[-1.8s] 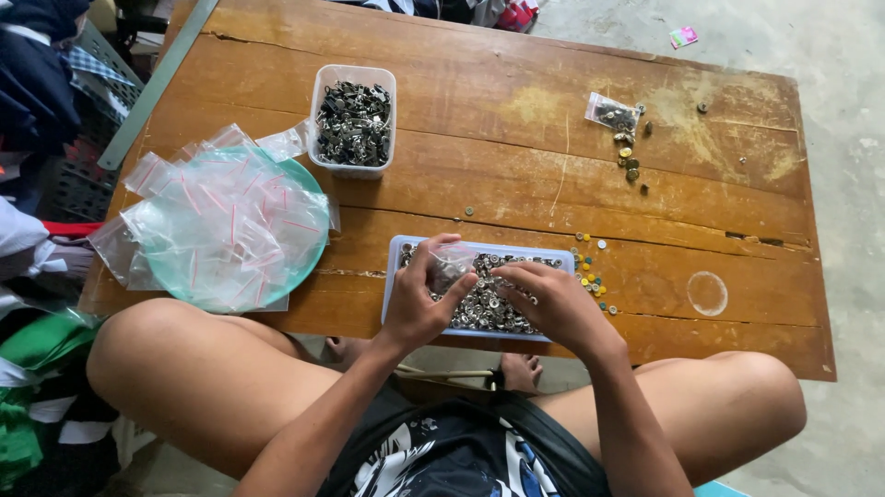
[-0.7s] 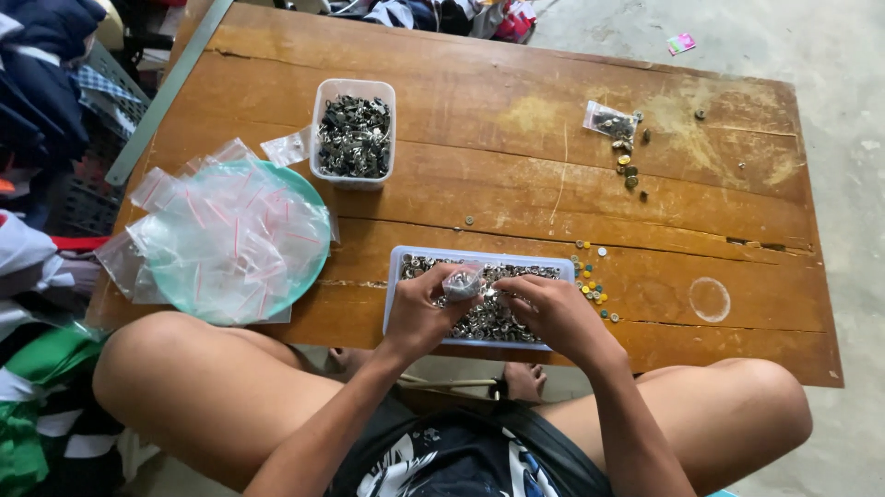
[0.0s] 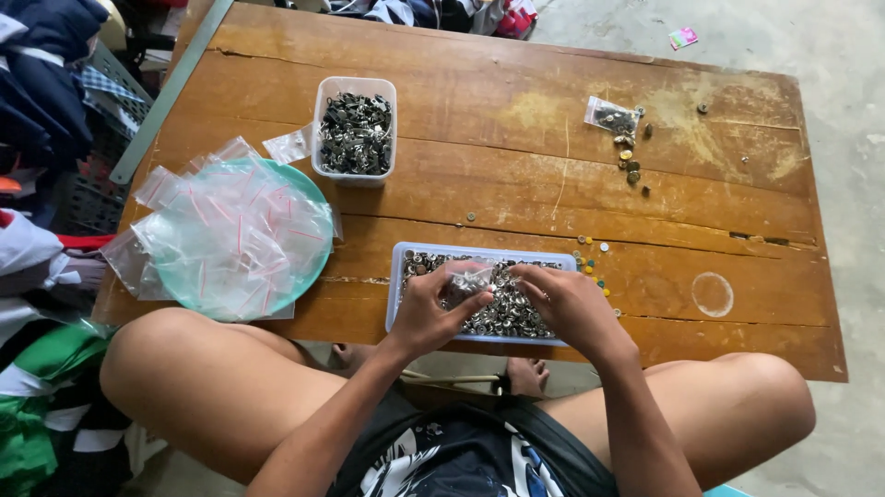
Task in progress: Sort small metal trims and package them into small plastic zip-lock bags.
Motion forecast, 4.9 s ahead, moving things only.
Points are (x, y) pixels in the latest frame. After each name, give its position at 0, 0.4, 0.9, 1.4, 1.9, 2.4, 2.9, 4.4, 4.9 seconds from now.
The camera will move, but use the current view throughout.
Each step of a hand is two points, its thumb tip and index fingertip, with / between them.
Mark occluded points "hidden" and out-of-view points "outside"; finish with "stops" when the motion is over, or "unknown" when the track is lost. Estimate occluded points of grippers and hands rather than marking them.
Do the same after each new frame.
small clear zip-lock bag of metal trims: (467, 283) (463, 280) (465, 288) (465, 288) (468, 288) (469, 289) (469, 289) (462, 286) (484, 294)
right hand: (521, 290)/(506, 273) (510, 299)/(504, 288) (509, 293)/(498, 285) (506, 291)/(494, 289) (509, 292)/(496, 287) (505, 296)/(491, 285) (506, 290)/(492, 271) (522, 272)/(511, 268) (515, 279)/(507, 266)

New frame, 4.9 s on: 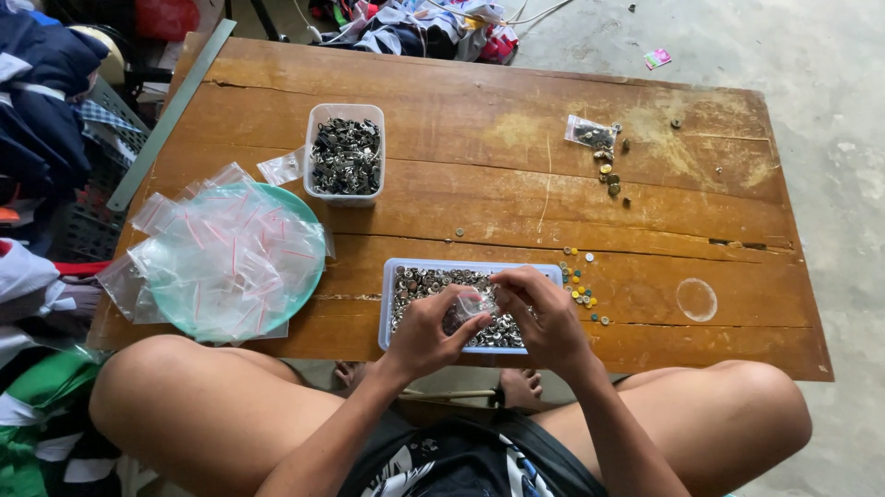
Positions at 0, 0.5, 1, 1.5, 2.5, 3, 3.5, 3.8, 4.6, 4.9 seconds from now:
small clear zip-lock bag of metal trims: (472, 308) (472, 310) (451, 292) (449, 297) (448, 302) (447, 303) (449, 302) (456, 306) stops
left hand: (490, 319)/(480, 298) (496, 326)/(486, 298) (475, 300)/(469, 288) (476, 302)/(466, 292) (474, 305)/(468, 296) (474, 306)/(468, 295) (476, 306)/(470, 296) (479, 313)/(473, 297) stops
right hand: (501, 292)/(493, 280) (492, 290)/(484, 286) (502, 287)/(491, 277) (499, 296)/(490, 286) (496, 300)/(490, 289) (493, 302)/(485, 292) (489, 303)/(483, 287) (511, 294)/(496, 271) (489, 299)/(470, 293) (498, 288)/(490, 276)

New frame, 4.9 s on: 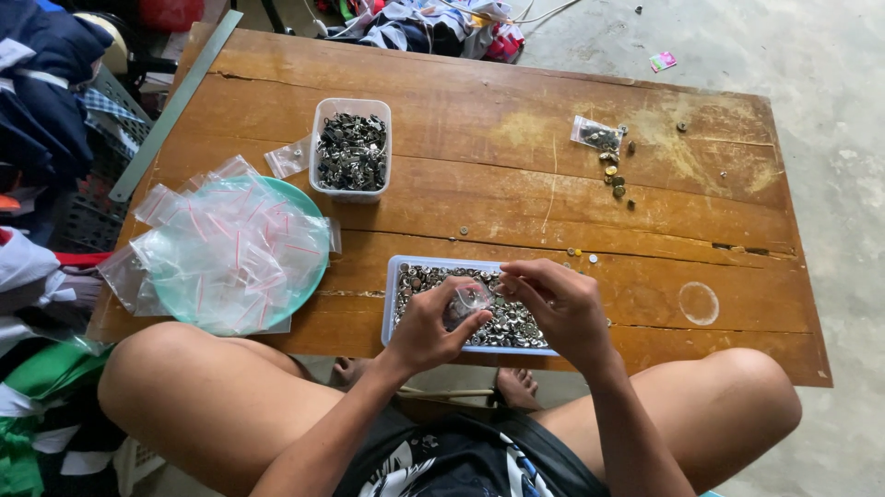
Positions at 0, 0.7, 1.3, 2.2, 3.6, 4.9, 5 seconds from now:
small clear zip-lock bag of metal trims: (467, 302) (452, 290) (459, 288) (450, 295) (448, 296) (461, 309) (463, 309)
left hand: (487, 315)/(484, 292) (477, 299)/(467, 284) (483, 306)/(472, 277) (482, 301)/(474, 280) (477, 298)/(461, 294) (491, 315)/(478, 304) (491, 316)/(479, 304)
right hand: (507, 283)/(499, 271) (499, 310)/(502, 277) (496, 305)/(485, 295) (503, 310)/(500, 301) (499, 311)/(494, 301) (495, 294)/(482, 287) (494, 295)/(481, 292)

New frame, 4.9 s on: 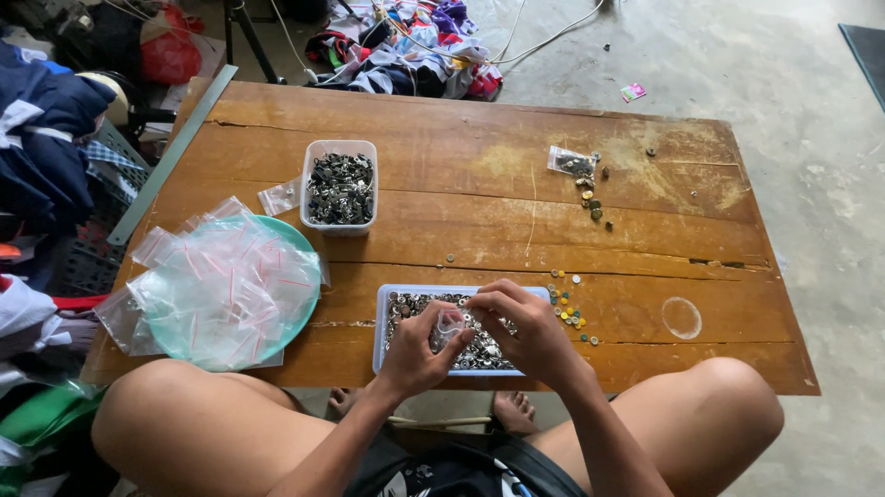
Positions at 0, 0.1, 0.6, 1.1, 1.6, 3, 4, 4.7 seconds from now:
right hand: (477, 312)/(465, 306) (477, 313)/(464, 310) (475, 320)/(461, 316) (470, 330)/(454, 322) (468, 329)/(455, 320) (468, 333)/(466, 326) (486, 327)/(475, 318) (477, 324)/(474, 324)

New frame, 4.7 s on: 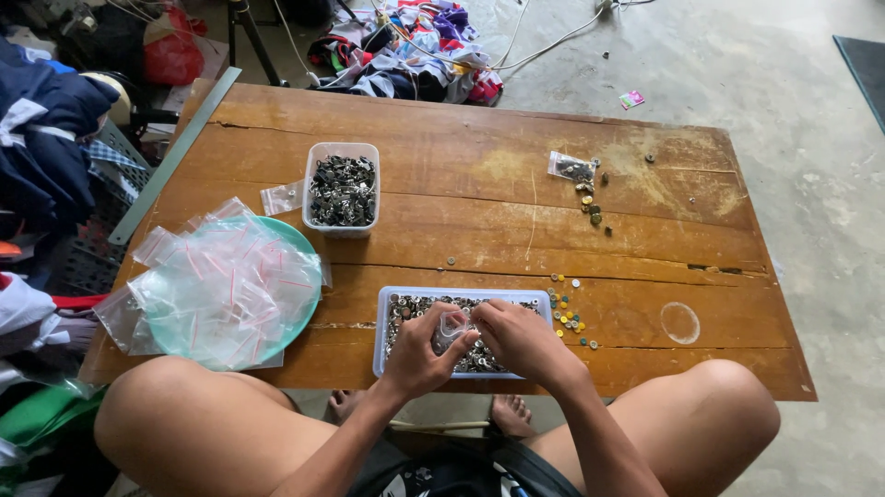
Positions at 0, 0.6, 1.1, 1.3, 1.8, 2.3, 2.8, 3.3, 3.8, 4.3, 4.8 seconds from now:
left hand: (478, 334)/(464, 326) (478, 334)/(466, 327) (481, 335)/(469, 327) (483, 339)/(471, 327) (481, 343)/(469, 328) (482, 344)/(470, 330) (480, 345)/(471, 330) (479, 347)/(468, 326) (469, 326)/(463, 307) (474, 337)/(460, 314) (474, 339)/(460, 321)
right hand: (478, 328)/(475, 327) (481, 331)/(475, 331) (487, 315)/(471, 306) (482, 318)/(476, 295) (476, 327)/(467, 313) (469, 327)/(456, 323) (466, 330)/(454, 329) (482, 316)/(466, 309) (477, 346)/(468, 332) (486, 341)/(472, 330) (492, 330)/(479, 321)

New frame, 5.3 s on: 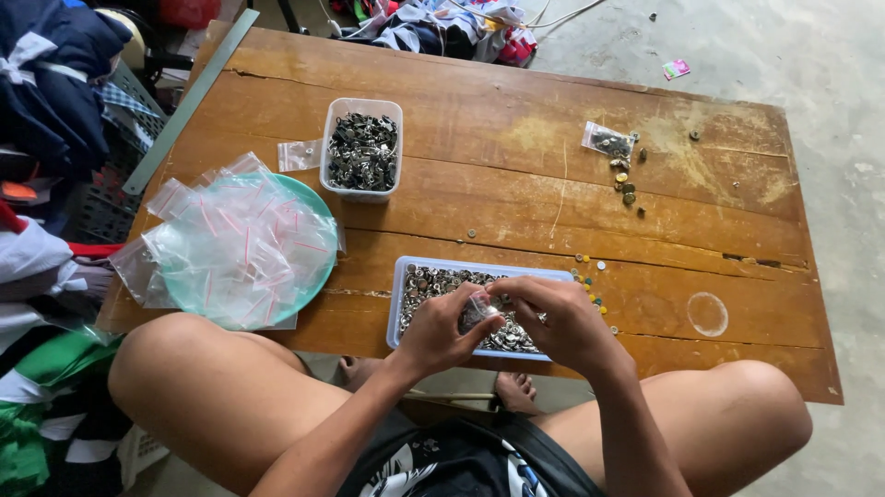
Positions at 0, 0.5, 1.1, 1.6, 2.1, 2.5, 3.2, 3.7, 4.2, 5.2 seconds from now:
small clear zip-lock bag of metal trims: (478, 311) (478, 311) (466, 298) (462, 302) (472, 309) (477, 315) (483, 307) (482, 325) (467, 333) (492, 313)
left hand: (502, 322)/(490, 304) (497, 327)/(492, 303) (493, 309)/(488, 289) (491, 304)/(481, 300) (498, 320)/(484, 303) (497, 325)/(497, 309) (500, 318)/(496, 306) (499, 332)/(500, 324) (481, 326)/(477, 331) (507, 331)/(504, 310)
right hand: (512, 303)/(484, 288) (511, 296)/(493, 284) (504, 325)/(497, 313) (516, 305)/(502, 288) (497, 312)/(484, 292) (510, 299)/(500, 291) (504, 315)/(492, 296) (506, 321)/(497, 311) (501, 323)/(493, 313) (515, 307)/(513, 302)

